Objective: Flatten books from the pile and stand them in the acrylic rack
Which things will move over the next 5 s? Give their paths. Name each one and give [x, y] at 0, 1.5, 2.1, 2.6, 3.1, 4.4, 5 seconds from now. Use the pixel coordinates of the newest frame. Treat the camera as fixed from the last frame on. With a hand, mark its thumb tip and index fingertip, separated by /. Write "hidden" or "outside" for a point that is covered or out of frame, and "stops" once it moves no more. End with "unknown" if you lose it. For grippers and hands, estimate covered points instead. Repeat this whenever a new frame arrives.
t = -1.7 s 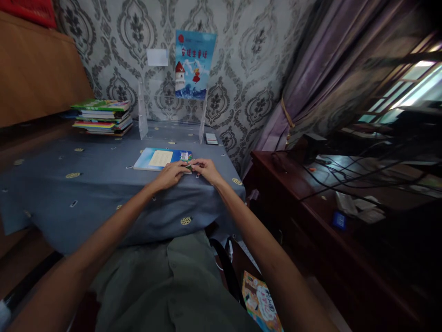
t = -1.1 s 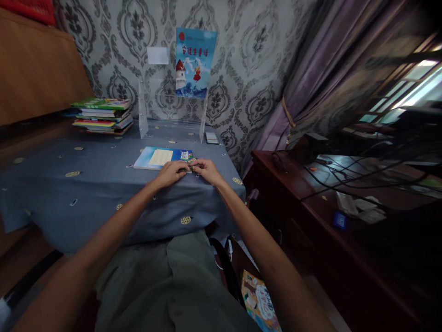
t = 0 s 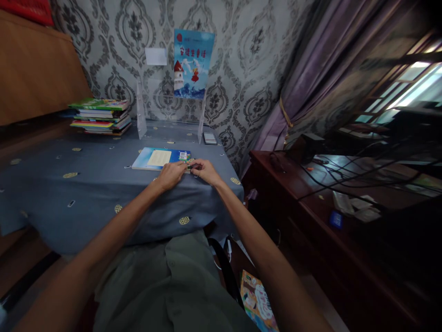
left hand: [186, 169]/[187, 169] [185, 166]/[187, 167] [178, 173]/[187, 170] [178, 175]/[189, 172] [184, 167]/[185, 165] [184, 167]/[185, 170] [184, 171]/[187, 171]

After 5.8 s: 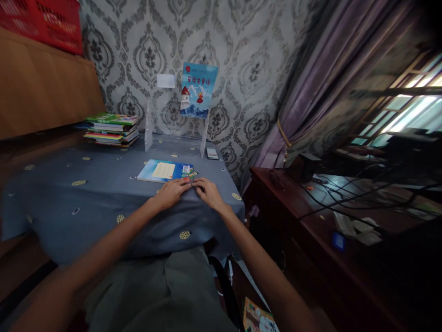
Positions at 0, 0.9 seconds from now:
left hand: [181, 190]/[193, 187] [173, 187]/[182, 185]

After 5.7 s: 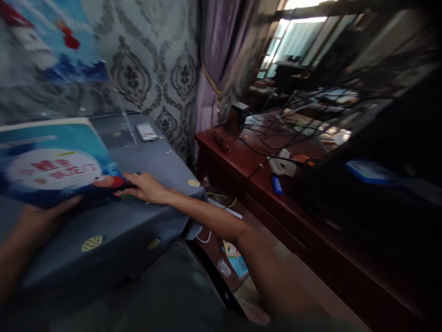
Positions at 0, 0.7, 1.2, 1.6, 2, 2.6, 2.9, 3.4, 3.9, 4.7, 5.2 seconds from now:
blue carp storybook: [55, 166] [80, 164] [67, 153] [80, 160] [75, 172] [74, 165] [78, 163] [89, 161] [83, 156] [87, 148] [80, 130]
left hand: [91, 192]/[76, 178] [81, 190]/[80, 176] [78, 181]/[78, 172] [81, 177]/[86, 170] [73, 183]/[82, 179] [71, 177]/[81, 176] [71, 175]/[80, 170] [81, 177]/[82, 173] [65, 170]/[75, 166] [68, 167]/[72, 155] [63, 145]/[62, 128]
right hand: [119, 193]/[111, 182] [126, 188]/[125, 181] [119, 172]/[118, 170] [125, 172]/[125, 172] [126, 177]/[118, 170] [127, 177]/[118, 167] [129, 176]/[121, 166] [131, 176]/[123, 166] [121, 170]/[117, 170] [116, 164]/[116, 163] [110, 148]/[110, 148]

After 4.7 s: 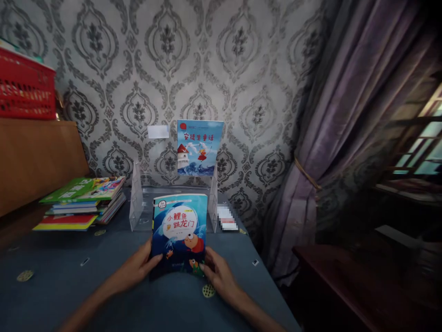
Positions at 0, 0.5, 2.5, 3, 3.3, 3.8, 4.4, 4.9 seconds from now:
blue carp storybook: [179, 232] [182, 218] hidden hidden [195, 153] [197, 161] stops
left hand: [162, 253]/[165, 233] [168, 231]/[170, 209] unknown
right hand: [197, 265]/[195, 258] [200, 248]/[197, 242] unknown

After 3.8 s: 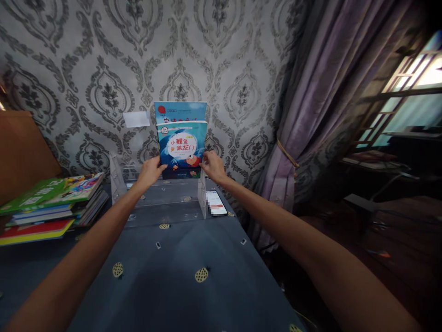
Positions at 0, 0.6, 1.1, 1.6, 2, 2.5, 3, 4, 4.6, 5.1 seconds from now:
left hand: [165, 165]/[164, 165] [167, 166]/[162, 160] [167, 164]/[160, 159] [166, 165]/[159, 156] [167, 165]/[159, 157] [166, 165]/[159, 158] [165, 165]/[159, 158] [166, 162]/[160, 158] [165, 162]/[158, 159] [157, 187]/[155, 177]

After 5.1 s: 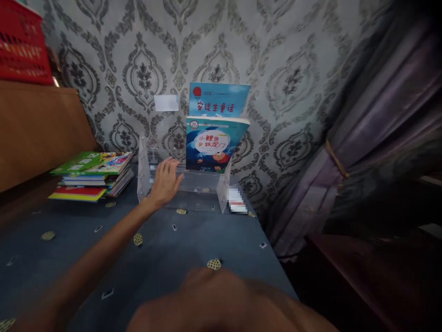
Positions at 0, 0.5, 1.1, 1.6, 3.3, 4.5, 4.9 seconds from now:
green Journey to the West book: [93, 164] [90, 164] [92, 172] [88, 218] [148, 262] [169, 291] [173, 293]
left hand: [180, 173]/[180, 164] [121, 177]/[118, 166] [105, 191]/[112, 181] [94, 240]/[112, 222] [144, 203]/[142, 189] [137, 231]/[143, 218] [139, 253]/[148, 242]

